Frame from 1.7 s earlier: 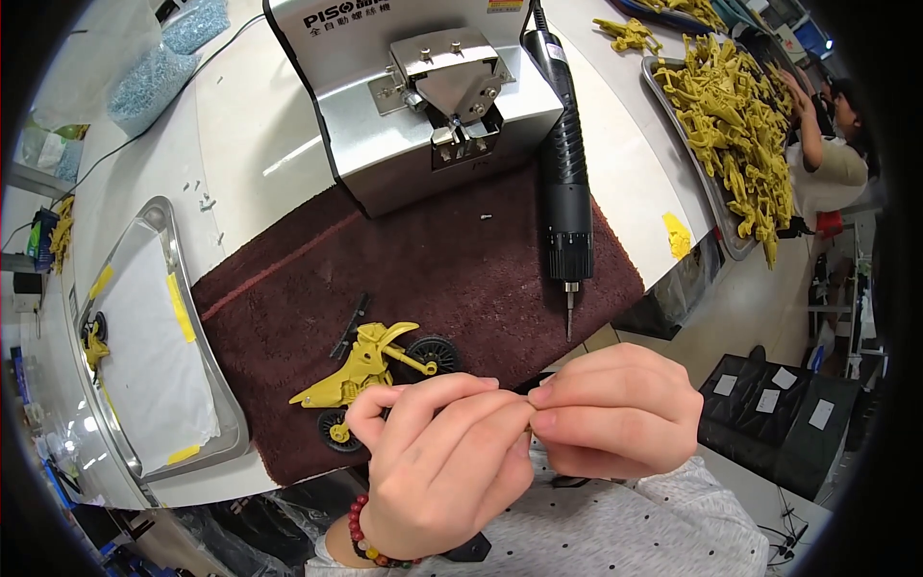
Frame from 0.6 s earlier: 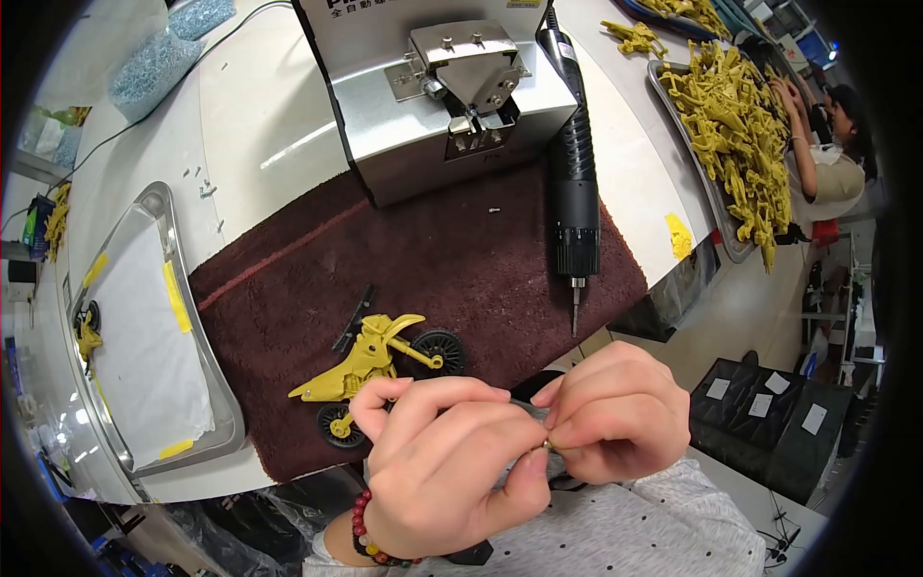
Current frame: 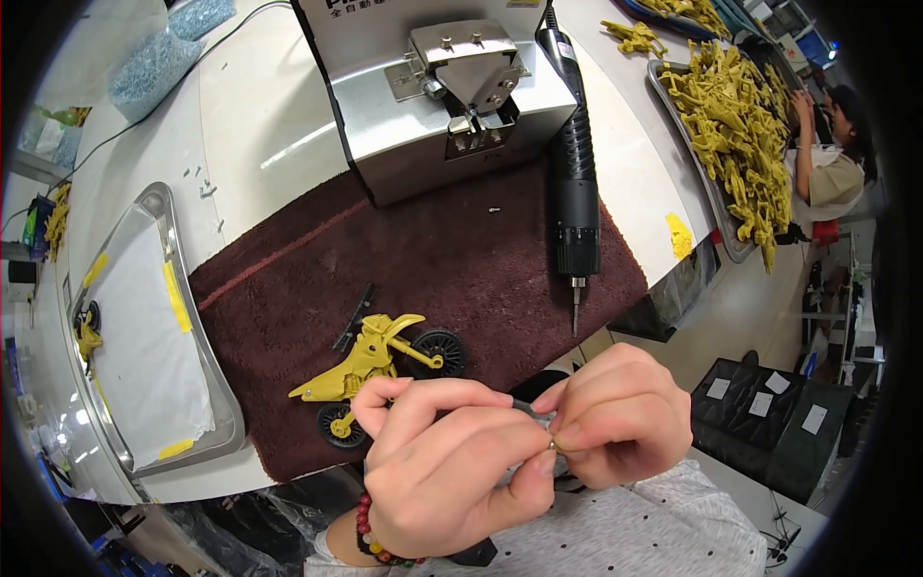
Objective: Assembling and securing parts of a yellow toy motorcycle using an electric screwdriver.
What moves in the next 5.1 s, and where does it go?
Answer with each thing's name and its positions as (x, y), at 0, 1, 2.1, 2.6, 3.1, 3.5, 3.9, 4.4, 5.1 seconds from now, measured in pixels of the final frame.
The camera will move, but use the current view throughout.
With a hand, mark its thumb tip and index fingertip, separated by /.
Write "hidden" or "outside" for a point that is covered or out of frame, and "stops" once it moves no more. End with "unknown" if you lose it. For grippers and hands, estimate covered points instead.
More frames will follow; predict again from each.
small screw with yellow plastic residue: (552, 446) (550, 458) (562, 466) (571, 469) (573, 469) (575, 469) (539, 454) (526, 347) (504, 226)
left hand: (543, 442)/(534, 443) (541, 451)/(539, 437) (542, 465)/(540, 452) (578, 439)/(550, 433) (565, 444)/(560, 431) (562, 442)/(559, 436) (548, 443)/(543, 449) (531, 470)/(531, 483) (440, 403)/(411, 357)
right hand: (543, 428)/(562, 427) (546, 463)/(556, 444) (555, 463)/(564, 449) (564, 466)/(567, 450) (561, 471)/(567, 456) (561, 467)/(572, 443) (522, 473)/(538, 459) (503, 483)/(500, 484) (534, 367)/(532, 309)

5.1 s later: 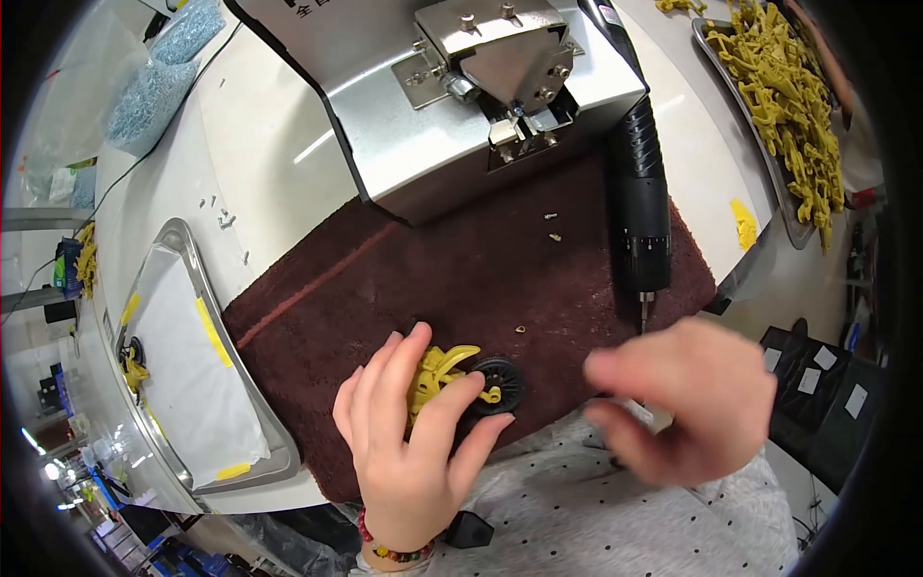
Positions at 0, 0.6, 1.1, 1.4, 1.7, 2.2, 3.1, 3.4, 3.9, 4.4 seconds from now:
yellow toy motorcycle: (437, 378) (431, 442) (448, 460) (453, 458) (459, 463) (455, 485) (469, 410) (456, 386) (480, 385) (469, 389)
black electric screwdriver: (637, 176) (637, 176) (637, 176) (637, 176) (637, 176) (637, 176) (637, 176) (637, 176) (698, 137) (856, 148)
left hand: (498, 419)/(466, 380) (540, 481)/(452, 465) (567, 502)/(490, 484) (562, 496)/(502, 481) (487, 484)/(445, 466) (519, 483)/(500, 454) (494, 415)/(479, 354) (520, 432)/(481, 371) (538, 420)/(512, 369) (563, 422)/(508, 381)
right hand: (597, 397)/(599, 348) (523, 477)/(494, 445) (557, 472)/(520, 450) (566, 463)/(530, 444) (565, 462)/(527, 442) (544, 454)/(521, 431) (572, 435)/(558, 343) (727, 227)/(747, 132) (723, 180)/(662, 96) unknown

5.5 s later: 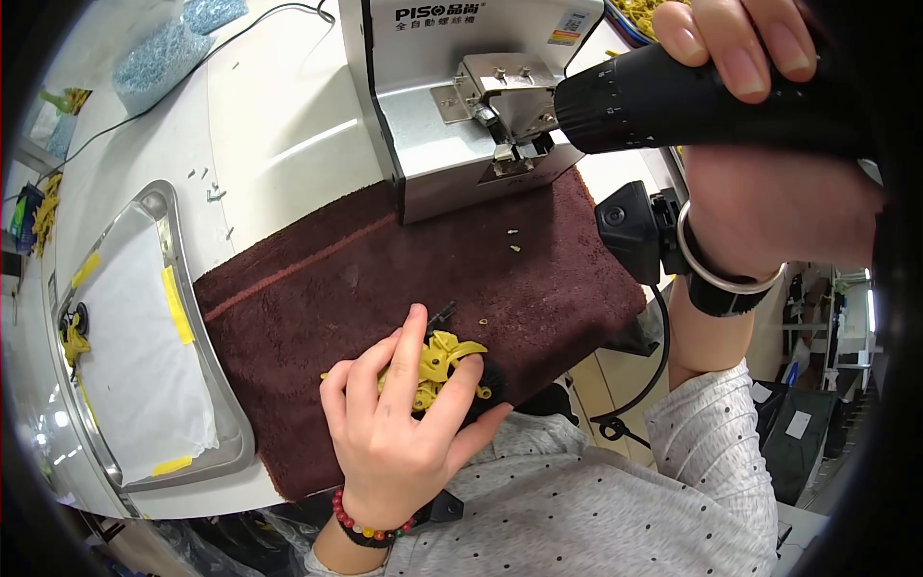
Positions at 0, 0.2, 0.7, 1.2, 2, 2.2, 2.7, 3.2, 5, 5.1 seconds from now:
black electric screwdriver: (707, 98) (691, 85) (704, 203) (645, 439) (611, 446) (628, 440) (594, 442) (652, 422) (655, 456) (657, 454)
small silver screw: hidden hidden (528, 282) (479, 400) hidden hidden hidden hidden hidden hidden

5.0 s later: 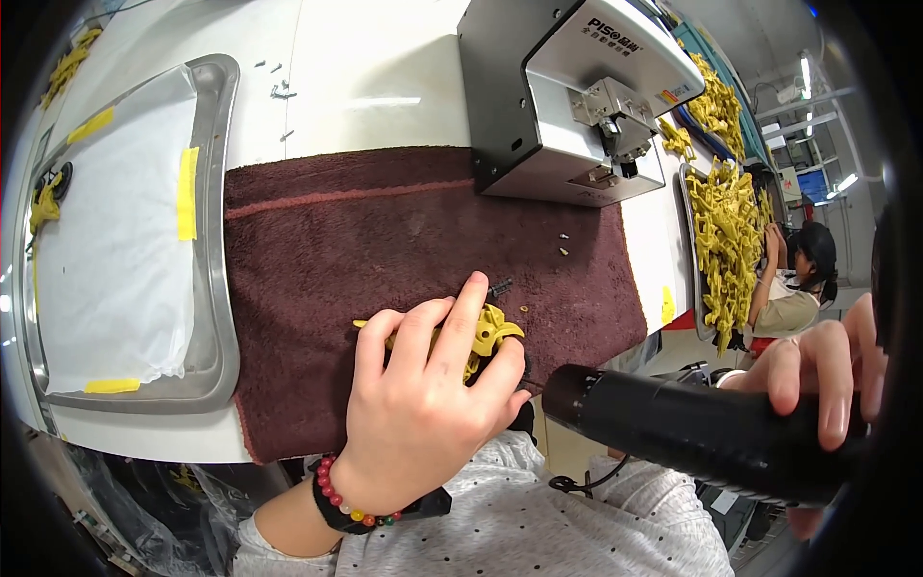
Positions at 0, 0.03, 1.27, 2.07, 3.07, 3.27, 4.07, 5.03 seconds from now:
black electric screwdriver: (699, 430) (698, 431) (706, 422) (805, 382) (801, 418) (791, 405) (680, 423) (663, 439)

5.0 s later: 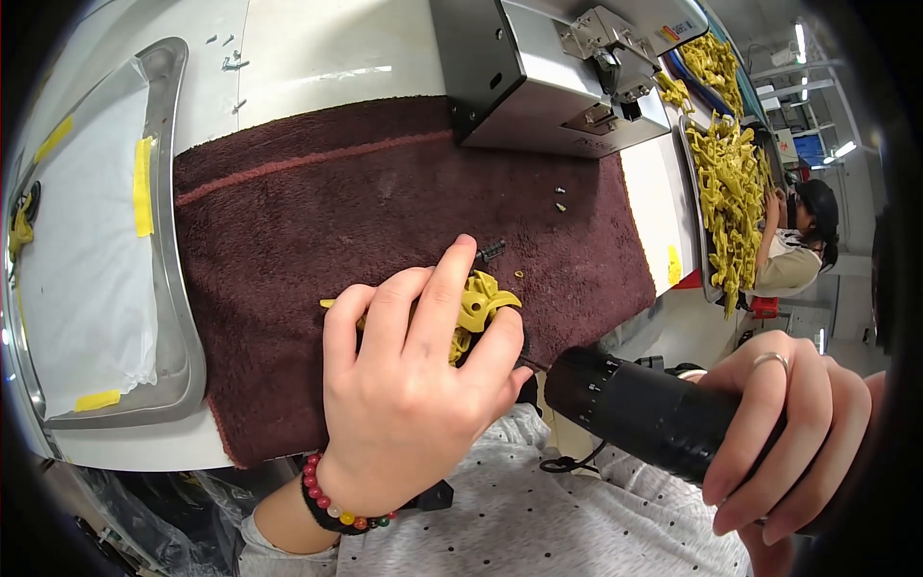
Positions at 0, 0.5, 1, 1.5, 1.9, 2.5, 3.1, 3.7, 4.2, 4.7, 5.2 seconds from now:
yellow toy motorcycle: (470, 314) (435, 322) (424, 350) (449, 352) (437, 318) (414, 296) (435, 305) (432, 315) (420, 317) (439, 317) (432, 318)
black electric screwdriver: (678, 426) (740, 329) (656, 268) (643, 258) (637, 266) (656, 301) (695, 363) (704, 381) (685, 394) (685, 409) (753, 362)
left hand: (496, 381)/(493, 326) (503, 417)/(467, 332) (518, 453)/(451, 343) (543, 448)/(478, 360) (503, 387)/(455, 338) (473, 353)/(442, 317) (486, 364)/(461, 341) (490, 365)/(471, 337) stops
right hand: (714, 571)/(783, 497) (850, 380)/(848, 300) (752, 256)/(728, 222) (717, 244)/(684, 202) (713, 253)/(686, 214) (745, 290)/(724, 247) (808, 403)/(809, 322) (781, 472)/(819, 380) (735, 504)/(792, 457) (728, 509)/(774, 482) (662, 558)/(793, 475)

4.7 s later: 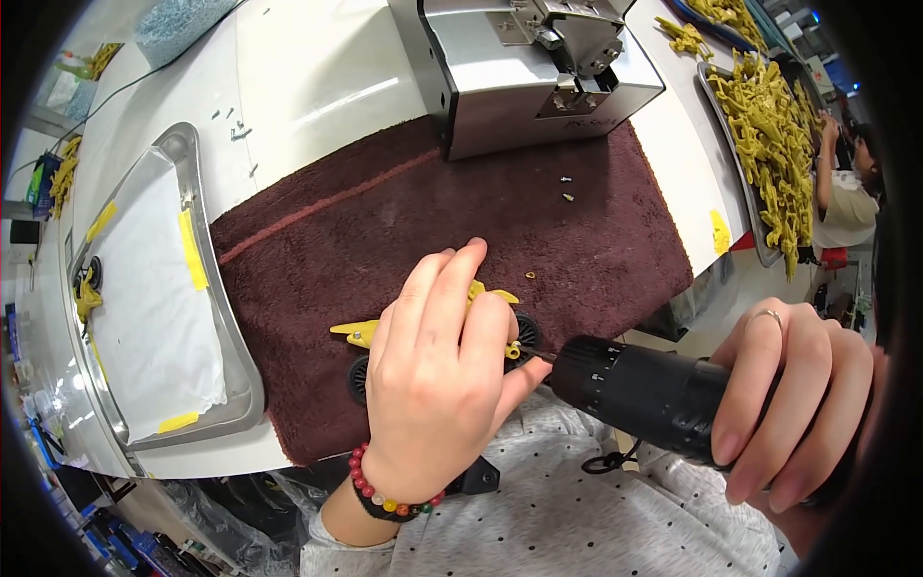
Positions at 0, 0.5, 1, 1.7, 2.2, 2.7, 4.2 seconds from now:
black electric screwdriver: (697, 404) (680, 387) (698, 375) (717, 377) (755, 379) (756, 384) (735, 356)
right hand: (733, 527)/(791, 501) outside/(682, 565) outside/(749, 546) outside/(852, 417) unknown

